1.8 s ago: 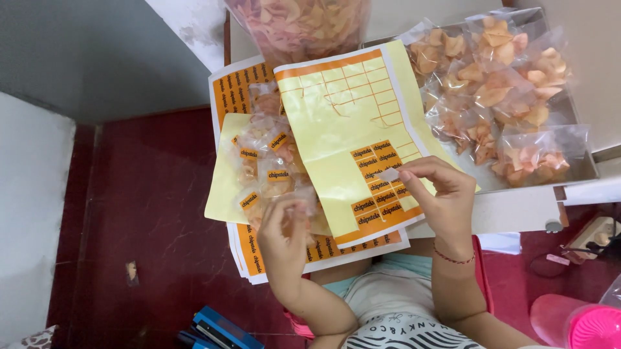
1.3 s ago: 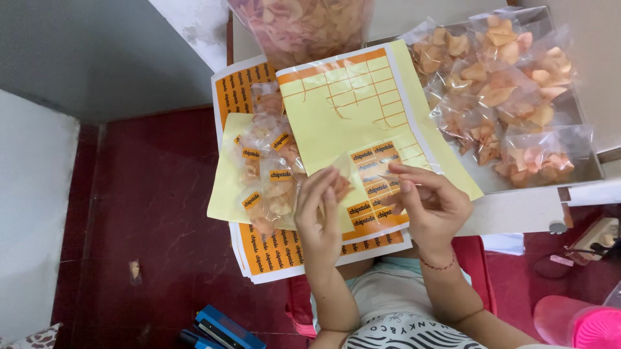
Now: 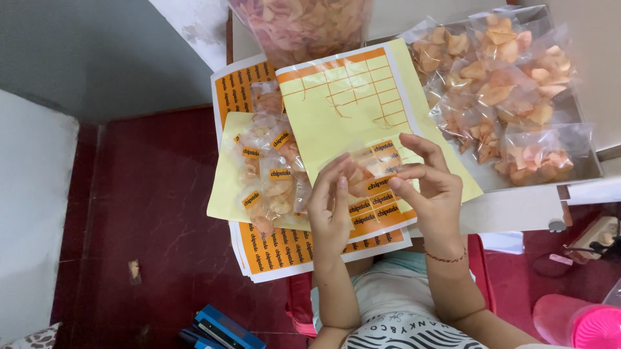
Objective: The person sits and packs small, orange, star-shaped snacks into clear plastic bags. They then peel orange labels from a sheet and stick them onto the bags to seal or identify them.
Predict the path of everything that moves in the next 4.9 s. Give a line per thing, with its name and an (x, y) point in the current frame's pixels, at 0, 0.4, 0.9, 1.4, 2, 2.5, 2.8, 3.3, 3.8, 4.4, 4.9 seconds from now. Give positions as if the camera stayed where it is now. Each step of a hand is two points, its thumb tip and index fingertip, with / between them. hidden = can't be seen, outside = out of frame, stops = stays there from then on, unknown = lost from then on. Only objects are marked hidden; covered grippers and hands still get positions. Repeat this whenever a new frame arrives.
small clear bag of orange snacks: (361, 175) (366, 175) (370, 175) (370, 177) (368, 190) (307, 189) (270, 181) (299, 188) stops
small clear bag of orange snacks: (530, 158) (530, 158) (530, 158) (530, 158) (530, 158) (530, 158) (530, 158) (530, 158) (537, 147) (530, 148) (406, 184)
orange chipstala label: (379, 183) (366, 183) (366, 182) (364, 181) (370, 197) (310, 184) (269, 176) (300, 193) stops
left hand: (343, 179)/(349, 157) (345, 185)/(358, 162) (346, 186)/(363, 162) (365, 187)/(364, 165) (363, 205)/(365, 188) (299, 196)/(274, 176) (260, 185)/(243, 180) (281, 169)/(258, 166) (261, 173)/(258, 172) (275, 188)/(271, 189) (397, 203)/(396, 178)
right hand: (390, 179)/(394, 180) (376, 180)/(382, 180) (374, 178)/(380, 179) (373, 178)/(381, 181) (376, 190)/(378, 191) (423, 159)/(387, 169) (437, 151)/(401, 158) (457, 129)/(456, 117) (486, 151)/(517, 114) (498, 141)/(506, 130) (406, 194)/(429, 170)

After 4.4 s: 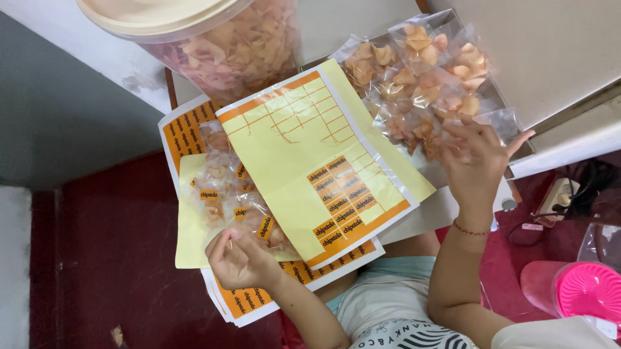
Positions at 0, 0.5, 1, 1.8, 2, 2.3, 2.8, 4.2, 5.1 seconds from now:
yellow backing sheet with orange labels: (314, 166) (314, 166) (314, 166) (317, 156) (313, 157) (312, 153) (308, 157) (304, 160) (304, 160)
small clear bag of orange snacks: (466, 143) (357, 205) (333, 219) (241, 236) (240, 240) (277, 242) hidden hidden hidden
orange chipstala label: hidden hidden hidden (329, 233) (328, 219) (341, 199) (327, 216) stops
left hand: (235, 231)/(231, 233) (354, 223)/(348, 199) (322, 215)/(328, 195) (219, 244)/(227, 226) (221, 248)/(230, 228) (258, 241)/(294, 232) (315, 224)/(316, 237) (317, 227)/(314, 249) (316, 224)/(318, 240)
right hand: (438, 142)/(442, 131) (360, 213)/(375, 187) (344, 200)/(352, 162) (349, 256)/(330, 238) (347, 239)/(342, 234) (353, 208)/(358, 206) (348, 230)/(345, 232) (353, 230)/(341, 198) (352, 231)/(336, 200)

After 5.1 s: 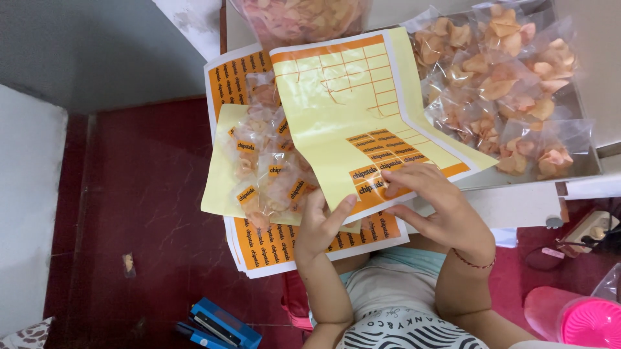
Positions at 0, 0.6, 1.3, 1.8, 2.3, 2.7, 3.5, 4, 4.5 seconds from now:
small clear bag of orange snacks: hidden hidden hidden hidden (286, 194) (352, 171) (349, 171) (345, 175) (359, 169)
orange chipstala label: (371, 186) (374, 188) (376, 187) (396, 170) (403, 169) (376, 180) (375, 185) (386, 183) (364, 188)
left hand: (357, 193)/(354, 209) (366, 195)/(372, 204) (371, 206)/(357, 221) (353, 214)/(343, 226) (292, 200)/(294, 186) (355, 178)/(361, 152) (364, 179)/(358, 152) (331, 175)/(324, 151) (338, 177)/(338, 148)
right hand: (389, 209)/(382, 173) (372, 200)/(372, 188) (377, 189)/(374, 186) (407, 168)/(405, 169) (420, 167)/(415, 167) (385, 197)/(385, 187) (377, 194)/(377, 183) (400, 182)/(404, 174) (377, 185)/(378, 183)

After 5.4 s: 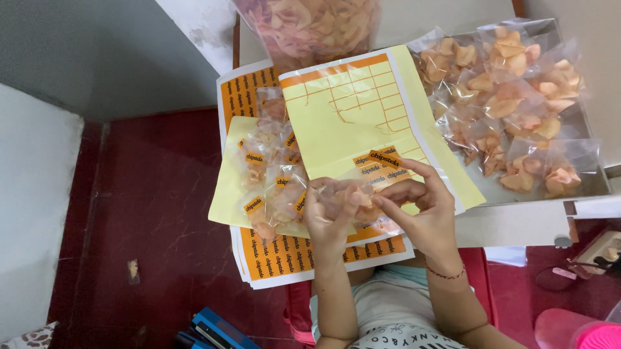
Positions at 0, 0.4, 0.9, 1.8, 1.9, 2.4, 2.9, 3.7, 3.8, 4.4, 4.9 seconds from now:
small clear bag of orange snacks: (355, 202) (356, 206) (363, 200) (364, 185) (363, 187) (365, 188) (365, 189) (362, 190) (362, 190) (362, 192) (368, 197)
orange chipstala label: (385, 159) (392, 157) (407, 144) (377, 198) (369, 200) (364, 205) (365, 203) (370, 200) (371, 200) (372, 201) (372, 209)
left hand: (350, 195)/(336, 181) (350, 191)/(329, 183) (350, 191)/(337, 178) (346, 190)/(337, 165) (349, 191)/(339, 166) (347, 193)/(345, 173) (350, 194)/(352, 177) (369, 201)/(356, 168) (369, 201)/(356, 169) (366, 203)/(352, 171) (366, 211)/(356, 176)
right hand: (375, 201)/(399, 159) (378, 201)/(408, 157) (382, 194)/(423, 147) (389, 197)/(394, 191) (381, 199)/(385, 194) (375, 201)/(378, 198) (376, 200)/(378, 198) (379, 197)/(381, 195) (379, 198)/(381, 196) (376, 199)/(385, 190) (377, 204)/(381, 190)

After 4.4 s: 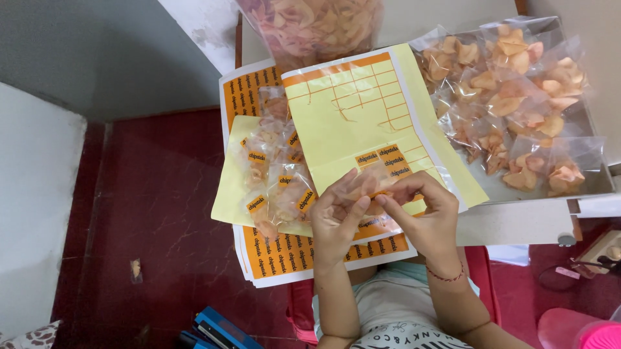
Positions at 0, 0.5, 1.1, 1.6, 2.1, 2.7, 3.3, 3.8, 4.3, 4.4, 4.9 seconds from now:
yellow backing sheet with orange labels: (360, 142) (360, 142) (360, 142) (360, 142) (360, 142) (360, 142) (360, 142) (366, 140) (362, 141) (356, 146) (353, 155)
small clear bag of orange snacks: (365, 189) (370, 194) (375, 199) (375, 199) (374, 199) (374, 195) (368, 186) (260, 160) (267, 150) stops
orange chipstala label: (375, 198) (375, 206) (378, 209) (378, 210) (377, 209) (376, 204) (369, 191) (265, 168) (270, 153) stops
left hand: (369, 200)/(355, 169) (368, 208)/(358, 174) (375, 220)/(363, 175) (370, 220)/(361, 174) (370, 218)/(362, 170) (371, 219)/(360, 169) (372, 211)/(345, 162) (272, 181)/(244, 180) (293, 175)/(281, 161) (290, 178)/(284, 164) (342, 204)/(342, 187)
right hand: (379, 196)/(388, 187) (379, 202)/(383, 188) (389, 197)/(390, 195) (390, 196)/(389, 190) (389, 195)/(387, 187) (387, 194)/(387, 186) (384, 191)/(380, 171) (377, 232)/(346, 184) (370, 232)/(345, 185) (371, 233)/(341, 190) (361, 251)/(348, 189)

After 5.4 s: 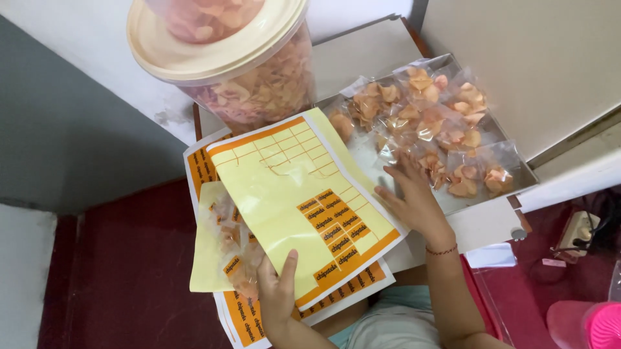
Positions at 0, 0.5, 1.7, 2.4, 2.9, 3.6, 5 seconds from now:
yellow backing sheet with orange labels: (303, 206) (293, 206) (291, 206) (309, 194) (306, 192) (300, 189) (313, 187)
small clear bag of orange snacks: (340, 124) (340, 124) (306, 213) (286, 224) (254, 226) (246, 222) (250, 223)
left hand: (292, 250)/(290, 235) (279, 255)/(269, 236) (288, 255)/(259, 236) (301, 237)/(295, 224) (277, 238)/(272, 221) (279, 263)/(251, 230) (334, 255)/(340, 242)
right hand: (377, 188)/(382, 166) (351, 158)/(357, 136) (343, 211)/(342, 195) (329, 227)/(326, 195) (344, 273)/(324, 243) (358, 225)/(357, 227) (344, 254)/(337, 253)

